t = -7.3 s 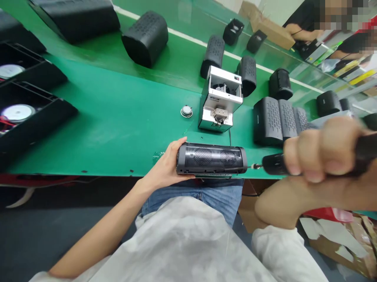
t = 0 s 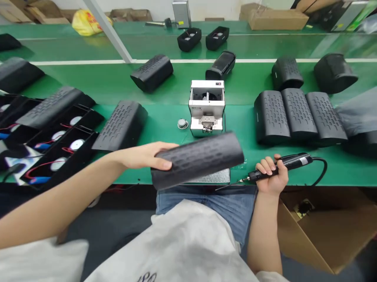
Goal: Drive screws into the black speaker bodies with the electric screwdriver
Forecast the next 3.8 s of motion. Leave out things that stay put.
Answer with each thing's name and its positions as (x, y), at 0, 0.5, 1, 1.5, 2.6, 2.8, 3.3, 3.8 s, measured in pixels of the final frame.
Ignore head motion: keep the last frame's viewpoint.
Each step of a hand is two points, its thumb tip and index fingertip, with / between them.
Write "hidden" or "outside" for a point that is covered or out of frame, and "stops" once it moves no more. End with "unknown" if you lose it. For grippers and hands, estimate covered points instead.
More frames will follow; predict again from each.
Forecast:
black electric screwdriver: (282, 166) (284, 166) (282, 170) (285, 166) (299, 169) (308, 178) (309, 182) (316, 100)
black speaker body: (197, 160) (194, 164) (197, 167) stops
small round silver magnet: (183, 124) (183, 124) (180, 123) (186, 140) (256, 157) (248, 149) (217, 120) (181, 118)
left hand: (176, 163)/(183, 154) (176, 154)/(182, 150) (183, 128)/(180, 120) (181, 147)/(184, 141) (242, 160)/(247, 162) (238, 177)/(240, 176) (210, 130)/(210, 117) (182, 121)/(179, 114)
right hand: (278, 160)/(277, 158) (289, 166)/(284, 160) (286, 170)/(282, 162) (282, 167)/(277, 162) (295, 174)/(288, 168) (305, 184)/(299, 178) (319, 189)/(304, 176) unknown

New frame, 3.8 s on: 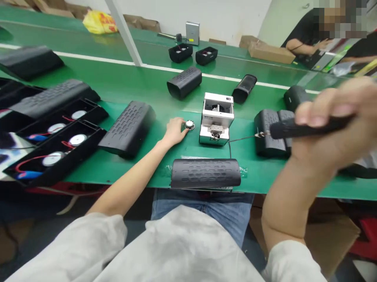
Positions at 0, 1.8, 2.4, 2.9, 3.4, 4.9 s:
black electric screwdriver: (327, 125) (308, 129) (309, 107) (281, 114) (274, 118) (248, 62)
black speaker body: (206, 173) (205, 172) (203, 171) (196, 168) (195, 170) (209, 171)
left hand: (190, 128)/(187, 121) (185, 181)/(189, 161) (184, 180)/(187, 160) (179, 173)/(183, 161) (180, 172)/(184, 158) (191, 185)/(185, 147)
right hand: (340, 73)/(332, 98) (314, 96)/(332, 97) (290, 93)/(312, 68) (250, 112)/(258, 116) (249, 114)/(257, 121) (218, 64)/(237, 66)

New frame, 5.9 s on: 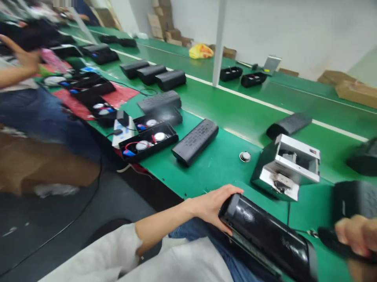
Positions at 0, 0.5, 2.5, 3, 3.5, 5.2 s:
black electric screwdriver: outside outside outside (340, 195) (311, 204) outside
black speaker body: (268, 237) (263, 231) (260, 225) (256, 224) (263, 236) (262, 231)
left hand: (234, 242)/(246, 193) (233, 237)/(243, 192) (233, 236)/(242, 188) (231, 255)/(244, 195) (235, 248)/(244, 194) (232, 236)/(243, 191)

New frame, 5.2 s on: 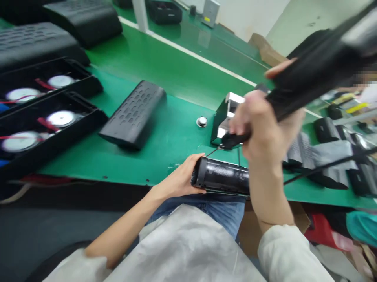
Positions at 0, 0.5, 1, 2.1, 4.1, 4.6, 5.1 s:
black electric screwdriver: (295, 86) (223, 100) hidden (328, 82) hidden hidden (312, 74)
black speaker body: (223, 177) (209, 176) (209, 176) (221, 176) (235, 177) (217, 173) (223, 176)
left hand: (203, 192)/(203, 155) (200, 178)/(196, 156) (199, 180)/(197, 152) (199, 187)/(200, 152) (241, 153)/(235, 130) (198, 183)/(195, 148) (197, 186)/(199, 148)
right hand: (235, 95)/(257, 83) (191, 122)/(212, 102) unknown

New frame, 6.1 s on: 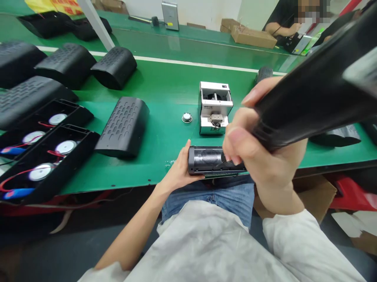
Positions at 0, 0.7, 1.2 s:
black electric screwdriver: hidden (258, 148) (298, 64)

